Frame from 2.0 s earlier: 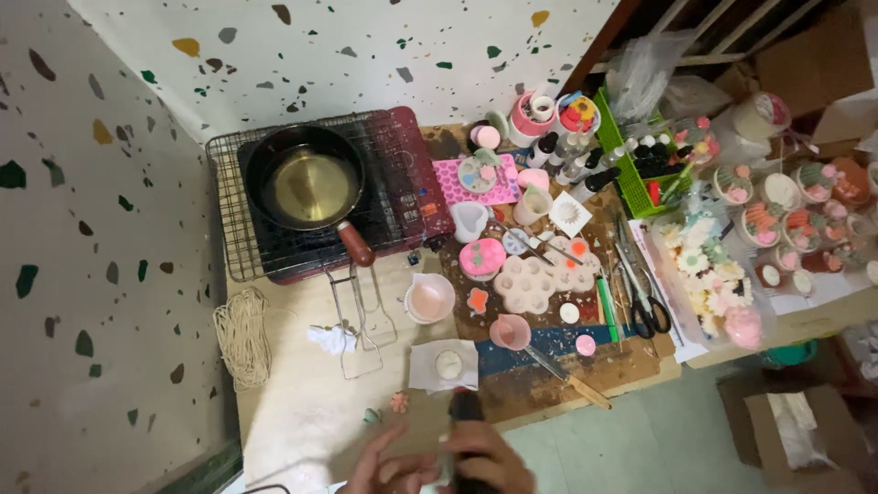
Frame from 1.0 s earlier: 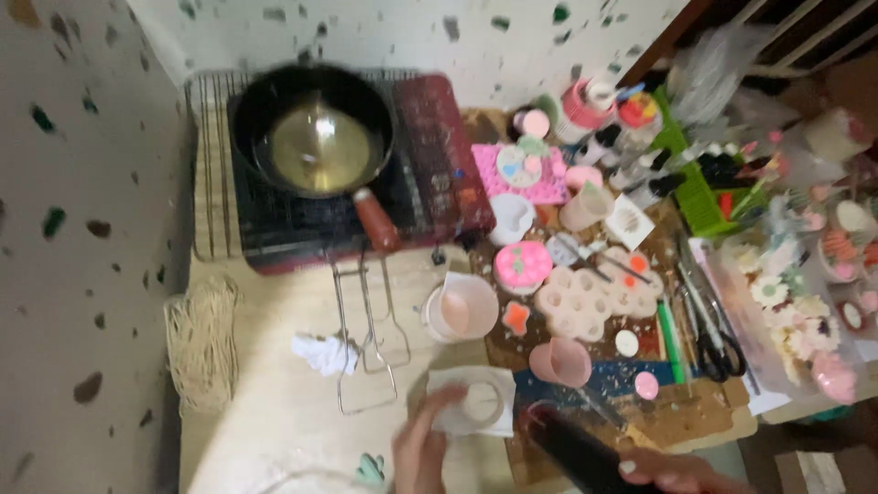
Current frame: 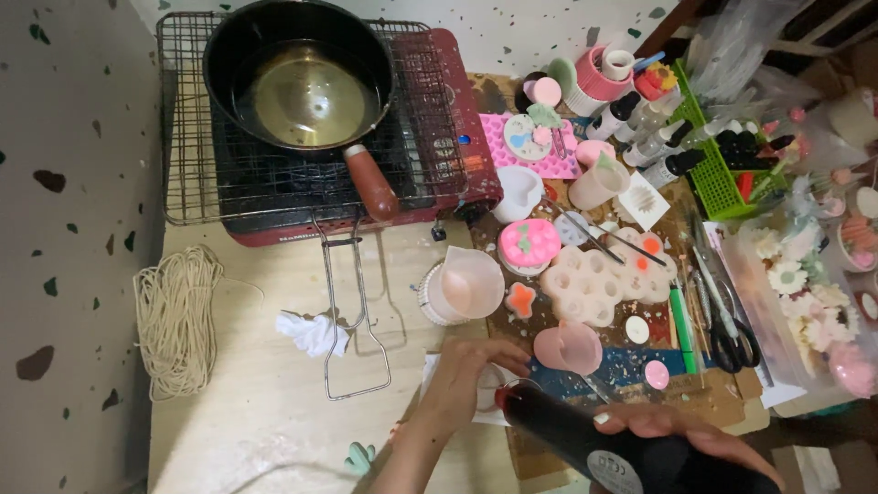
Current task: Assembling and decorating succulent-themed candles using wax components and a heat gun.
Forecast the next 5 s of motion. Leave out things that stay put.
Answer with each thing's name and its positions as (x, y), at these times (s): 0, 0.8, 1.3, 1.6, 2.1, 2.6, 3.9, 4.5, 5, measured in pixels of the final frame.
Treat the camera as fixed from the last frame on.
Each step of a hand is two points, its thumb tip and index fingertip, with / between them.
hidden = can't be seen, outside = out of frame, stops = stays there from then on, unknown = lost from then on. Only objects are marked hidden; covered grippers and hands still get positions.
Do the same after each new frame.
black heat gun: (624, 454) (625, 457) (622, 456) (621, 456) (621, 458) (620, 455) (614, 457) (596, 446) (596, 451)
left hand: (492, 348)/(524, 360) (488, 345)/(521, 354) (485, 342)/(521, 350) (478, 339)/(517, 348) (475, 342)/(513, 345) (465, 336)/(503, 321) (463, 333)/(510, 343) stops
right hand: (709, 432)/(649, 431) (703, 434)/(638, 429) (701, 435)/(635, 426) (708, 446)/(649, 435) (702, 482)/(688, 442) (711, 452)/(665, 435) (642, 493)/(667, 427) (668, 446)/(650, 432) (670, 457)/(648, 432)

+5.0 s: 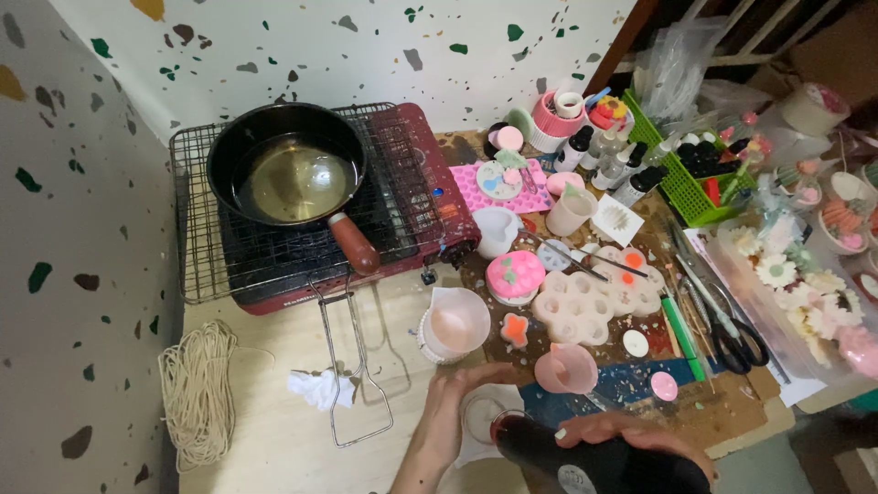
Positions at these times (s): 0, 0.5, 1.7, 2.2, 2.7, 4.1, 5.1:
left hand: (461, 368)/(506, 371) (459, 368)/(505, 370) (441, 370)/(485, 359) (440, 371)/(483, 359) (440, 372)/(483, 359) (435, 376)/(478, 363) (490, 427)/(453, 349)
right hand: (667, 461)/(641, 439) (626, 482)/(627, 431) (656, 476)/(628, 441) outside/(618, 427) (618, 491)/(628, 423) (688, 459)/(635, 452) (687, 449)/(631, 445)

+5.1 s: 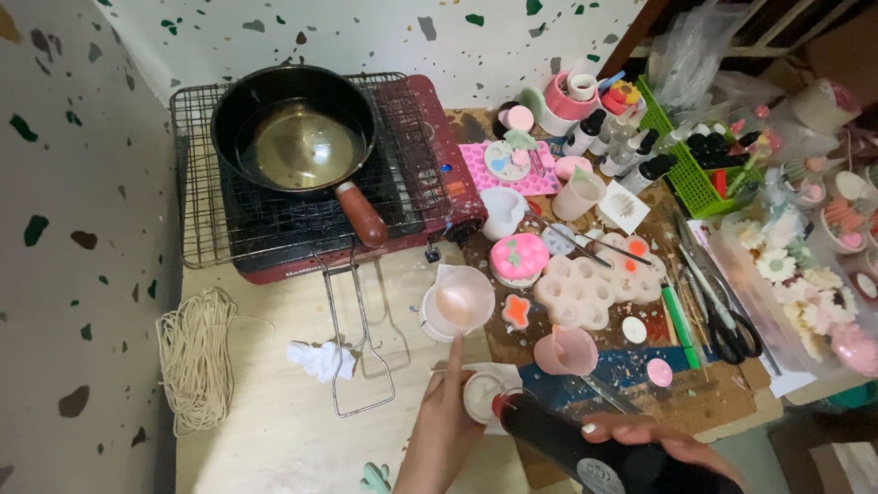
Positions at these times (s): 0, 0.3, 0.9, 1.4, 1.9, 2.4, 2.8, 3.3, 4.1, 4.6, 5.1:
black heat gun: (610, 458) (625, 466) outside hidden hidden hidden hidden hidden hidden hidden hidden
small candle pot with white wax: (483, 397) (488, 400) (546, 421) (586, 419) (562, 477) outside (599, 493) (610, 489) outside outside outside
left hand: (487, 416)/(454, 336) (494, 420)/(447, 337) (564, 464)/(461, 329) (597, 473)/(456, 282) (574, 490)/(447, 284) outside/(463, 269) outside/(462, 271) outside/(470, 272) outside/(466, 270) outside/(471, 271) outside/(468, 272)
right hand: (686, 447)/(630, 440) (731, 475)/(686, 463) outside unknown

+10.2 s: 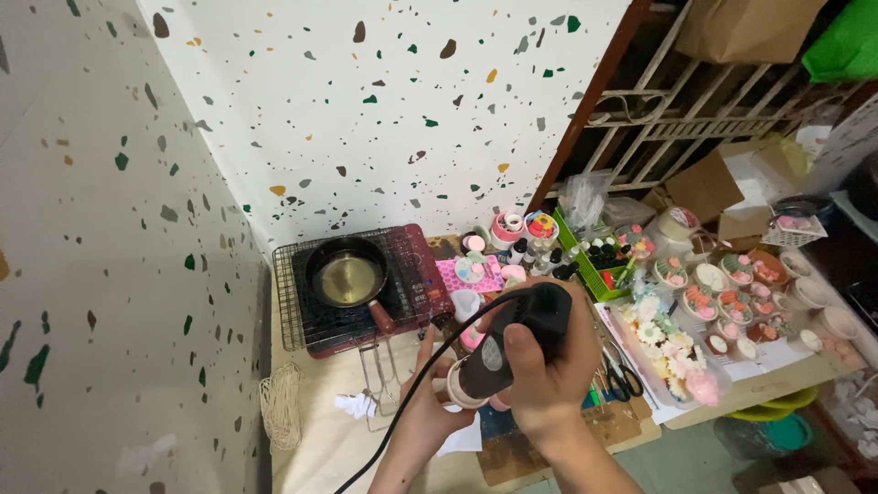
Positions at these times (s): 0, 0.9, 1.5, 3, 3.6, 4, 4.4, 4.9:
right hand: (513, 320)/(524, 291) (509, 323)/(518, 290) (511, 321)/(523, 290) (510, 320)/(522, 291) (523, 321)/(529, 281) (502, 329)/(514, 277) (507, 330)/(520, 281) (503, 356)/(530, 277)

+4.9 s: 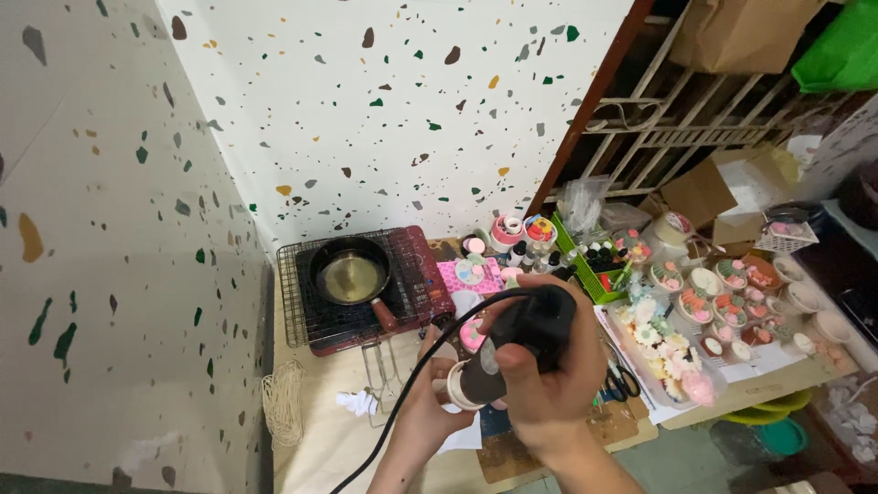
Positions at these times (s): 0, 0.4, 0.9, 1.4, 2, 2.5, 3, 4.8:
black heat gun: (512, 346) (507, 347) (503, 348) (503, 349) (502, 348) (509, 345) (504, 295) hidden
small candle pot with white wax: (465, 388) (464, 389) (463, 391) (463, 392) (463, 391) (468, 388) (472, 380) (453, 449)
left hand: (474, 413)/(428, 328) (477, 415)/(431, 327) (475, 415)/(430, 328) (475, 415)/(431, 329) (475, 416)/(431, 328) (478, 412)/(436, 326) (476, 407)/(433, 320) (461, 472)/(422, 426)
right hand: (503, 352)/(529, 279) (499, 346)/(521, 284) (499, 349)/(519, 286) (496, 349)/(516, 285) (497, 349)/(516, 286) (519, 336)/(522, 292) (476, 299)/(499, 242) unknown

